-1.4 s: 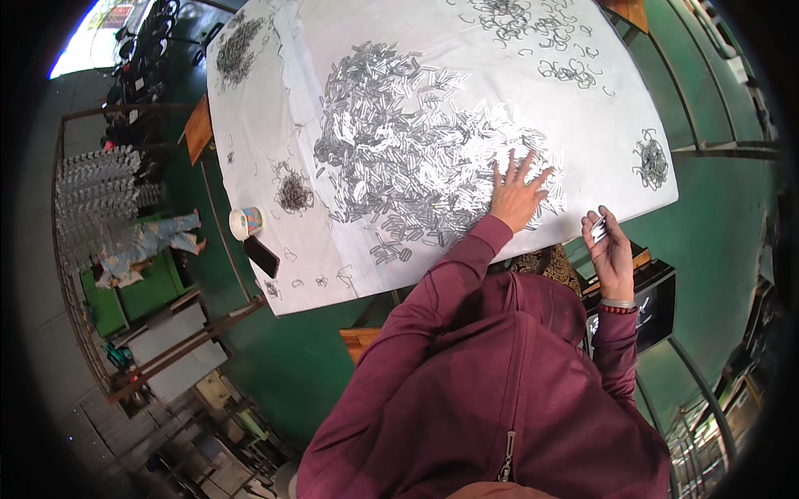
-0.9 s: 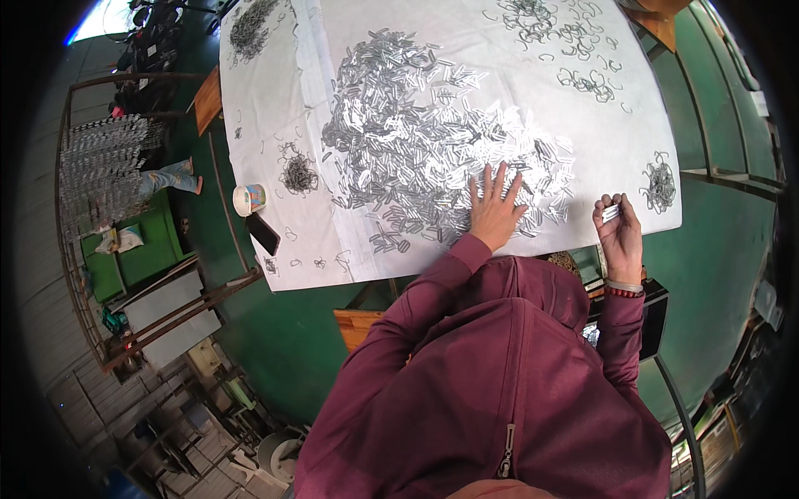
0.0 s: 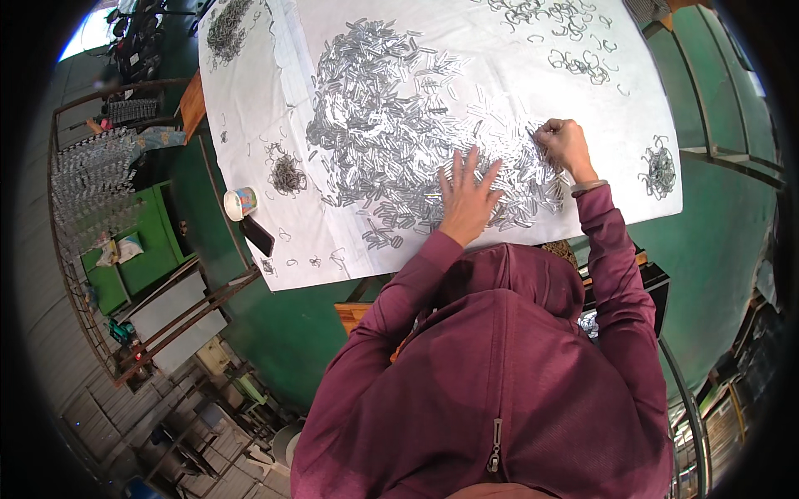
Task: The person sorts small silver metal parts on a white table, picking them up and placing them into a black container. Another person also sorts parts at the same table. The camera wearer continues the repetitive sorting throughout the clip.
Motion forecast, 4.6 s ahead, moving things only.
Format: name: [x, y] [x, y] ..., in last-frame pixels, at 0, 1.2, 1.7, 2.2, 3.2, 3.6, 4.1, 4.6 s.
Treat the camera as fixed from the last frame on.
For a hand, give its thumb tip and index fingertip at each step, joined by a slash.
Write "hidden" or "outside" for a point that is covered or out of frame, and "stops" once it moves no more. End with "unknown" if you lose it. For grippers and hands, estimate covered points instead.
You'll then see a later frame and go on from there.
handful of silver metal parts: [544, 141] [562, 166] [562, 161] [568, 166] [510, 173] [561, 164] [555, 168] [500, 171]
left hand: [498, 190]/[499, 161] [466, 134]/[462, 132] [492, 170]/[483, 144] [442, 158]/[431, 133] [459, 144]/[460, 137] [438, 160]/[439, 151] [451, 152]/[448, 151] [473, 161]/[477, 157]
right hand: [540, 136]/[543, 135] [553, 161]/[547, 146] [556, 152]/[548, 138] [558, 145]/[550, 135] [519, 148]/[503, 150] [558, 138]/[553, 148] [555, 143]/[549, 150] [518, 149]/[494, 148]

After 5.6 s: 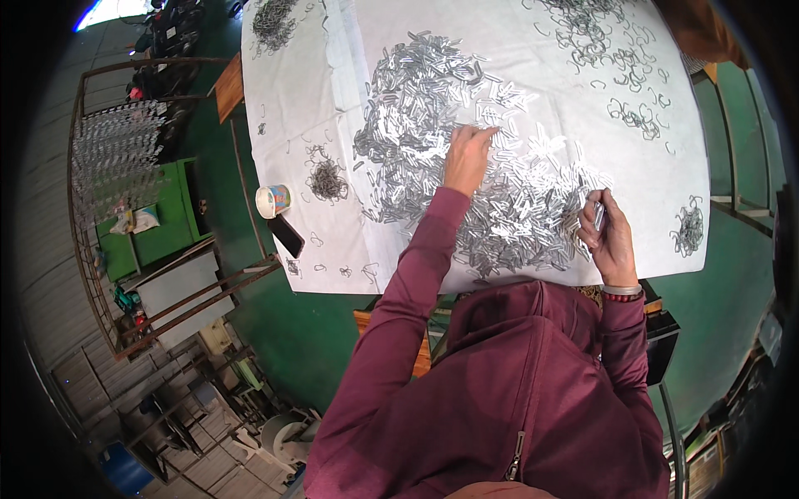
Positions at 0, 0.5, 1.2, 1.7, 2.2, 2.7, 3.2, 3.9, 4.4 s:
handful of silver metal parts: [599, 216] [605, 221] [621, 210] [612, 207] [621, 198] [625, 183] [612, 183] [594, 217] [603, 207]
flat oblong silver part: hidden hidden [479, 17] [479, 17] [478, 19] outside outside hidden hidden
left hand: [489, 146]/[491, 135] [502, 163]/[501, 150] [521, 157]/[514, 125] [514, 155]/[495, 122] [472, 32]/[467, 28] outside [448, 66]/[426, 49] [482, 147]/[482, 140] [467, 95]/[465, 86]
right hand: [608, 190]/[595, 201] [609, 192]/[600, 212] [622, 172]/[622, 199] [615, 173]/[614, 196] [620, 175]/[614, 182] [626, 163]/[619, 166] [612, 159]/[606, 164] [592, 190]/[585, 197] [602, 184]/[596, 188]

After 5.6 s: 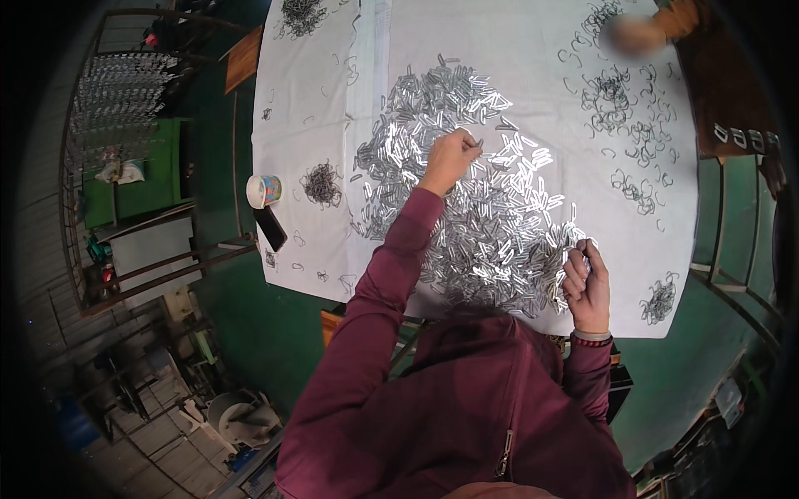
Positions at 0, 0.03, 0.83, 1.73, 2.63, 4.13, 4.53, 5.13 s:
handful of silver metal parts: [586, 266] [585, 266] [558, 227] [561, 236] [574, 252] [592, 254] stops
left hand: [479, 153]/[472, 146] [480, 155]/[473, 148] [533, 175]/[532, 162] [516, 140]/[513, 135] [497, 133]/[496, 129] [520, 137]/[507, 106] [470, 129]/[464, 109] [463, 119]/[459, 114]
right hand: [590, 243]/[583, 248] [590, 243]/[583, 248] [572, 206]/[560, 206] [578, 216]/[554, 203] [587, 228]/[577, 231] [599, 230]/[592, 233] [595, 226]/[590, 240] [595, 225]/[587, 238]

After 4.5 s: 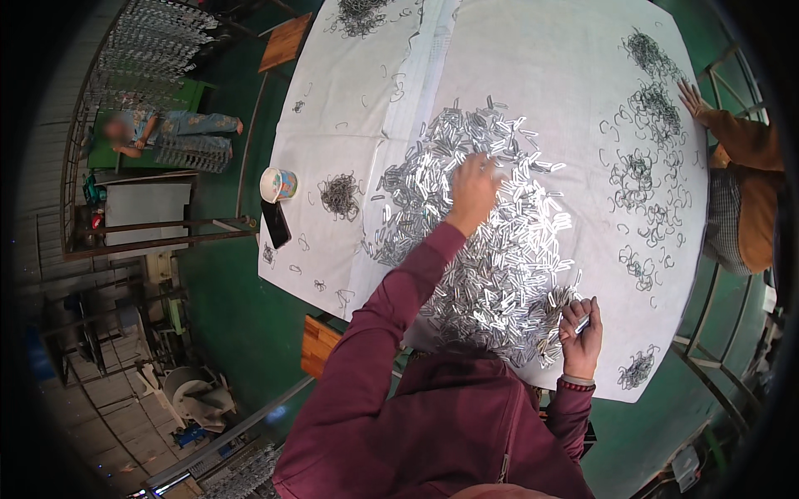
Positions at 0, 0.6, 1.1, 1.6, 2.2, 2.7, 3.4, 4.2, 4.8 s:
handful of silver metal parts: [582, 323] [583, 321] [584, 302] [554, 324] [566, 311] [563, 318] [563, 323] [579, 304] [567, 317]
left hand: [500, 181]/[499, 161] [496, 169]/[492, 164] [488, 151]/[485, 137] [536, 176]/[532, 169] [518, 194]/[523, 174] [507, 259]/[523, 234] [510, 175]/[515, 164] [538, 200]/[539, 170] [509, 142]/[505, 139]
right hand: [596, 298]/[589, 311] [597, 298]/[587, 308] [596, 277]/[588, 302] [565, 302]/[555, 322] [580, 284]/[571, 304] [578, 297]/[567, 303] [577, 299]/[566, 307] [588, 274]/[582, 297] [576, 290]/[572, 314]

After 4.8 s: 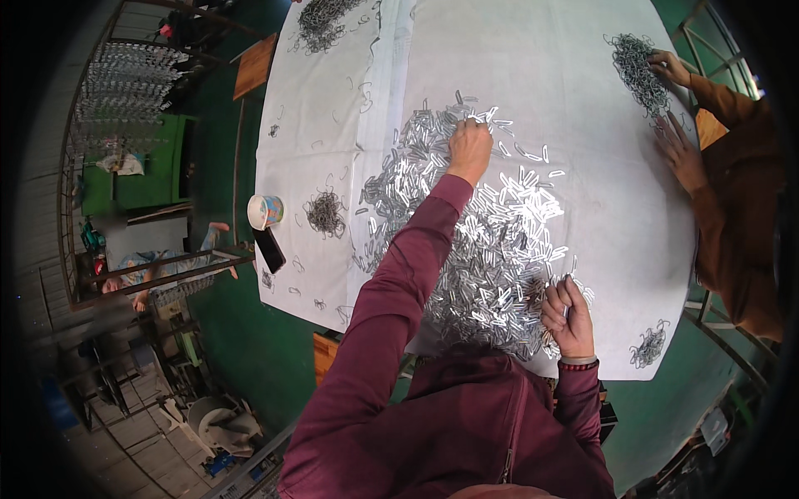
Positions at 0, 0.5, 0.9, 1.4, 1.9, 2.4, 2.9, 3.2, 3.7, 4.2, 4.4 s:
handful of silver metal parts: [566, 308] [565, 267] [586, 293] [573, 316] [568, 322] [567, 272] [565, 277] [584, 298] [552, 312] [573, 348] [578, 351]
left hand: [485, 136]/[481, 133] [545, 201]/[545, 191] [517, 190]/[514, 160] [459, 153]/[441, 127] [481, 159]/[479, 154] [518, 165]/[516, 154] [544, 217]/[545, 212] [504, 204]/[501, 198] [529, 273]/[535, 264] [508, 244]/[508, 232] [475, 250]/[475, 243]
right hand: [571, 279]/[571, 304] [584, 240]/[568, 247] [594, 267]/[589, 284] [580, 283]/[576, 311] [577, 290]/[572, 314] [581, 247]/[569, 251] [582, 259]/[565, 247] [593, 268]/[588, 285] [570, 295]/[555, 292] [588, 317]/[581, 341] [591, 320]/[585, 345]

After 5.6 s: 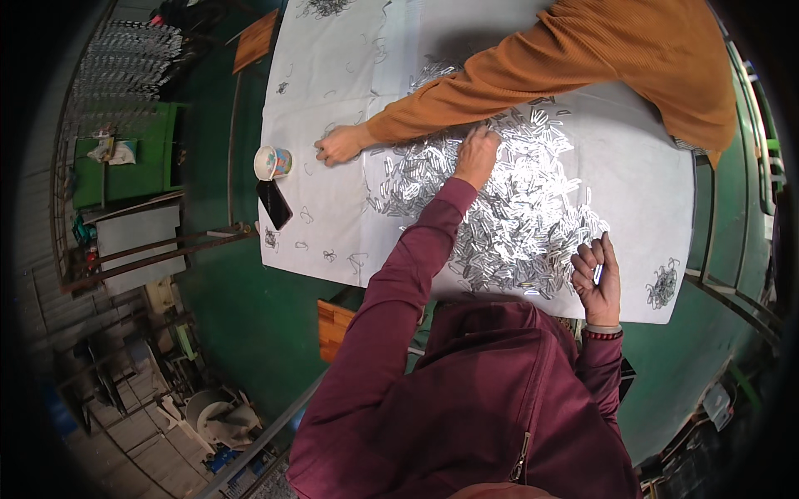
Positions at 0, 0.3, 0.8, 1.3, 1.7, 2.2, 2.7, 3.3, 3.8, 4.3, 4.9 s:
handful of silver metal parts: [597, 271] [591, 266] [570, 252] [579, 268] [587, 265] [548, 236] [545, 239] [550, 236] [557, 255] [560, 240] [579, 265]
left hand: [495, 144]/[495, 138] [497, 157]/[497, 153] [480, 170]/[472, 157] [477, 182]/[478, 177] [480, 151]/[477, 146] [506, 195]/[504, 189] [495, 155]/[490, 149] [514, 185]/[519, 179] [478, 143]/[476, 137] [495, 137]/[494, 133] [492, 155]/[483, 152]
right hand: [606, 235]/[603, 260] [598, 230]/[595, 252] [578, 218]/[574, 237] [588, 230]/[586, 254] [595, 229]/[592, 252] [560, 217]/[542, 217] [557, 220]/[542, 218] [564, 217]/[545, 213] [569, 234]/[557, 235] [580, 222]/[553, 209] [593, 248]/[581, 241]

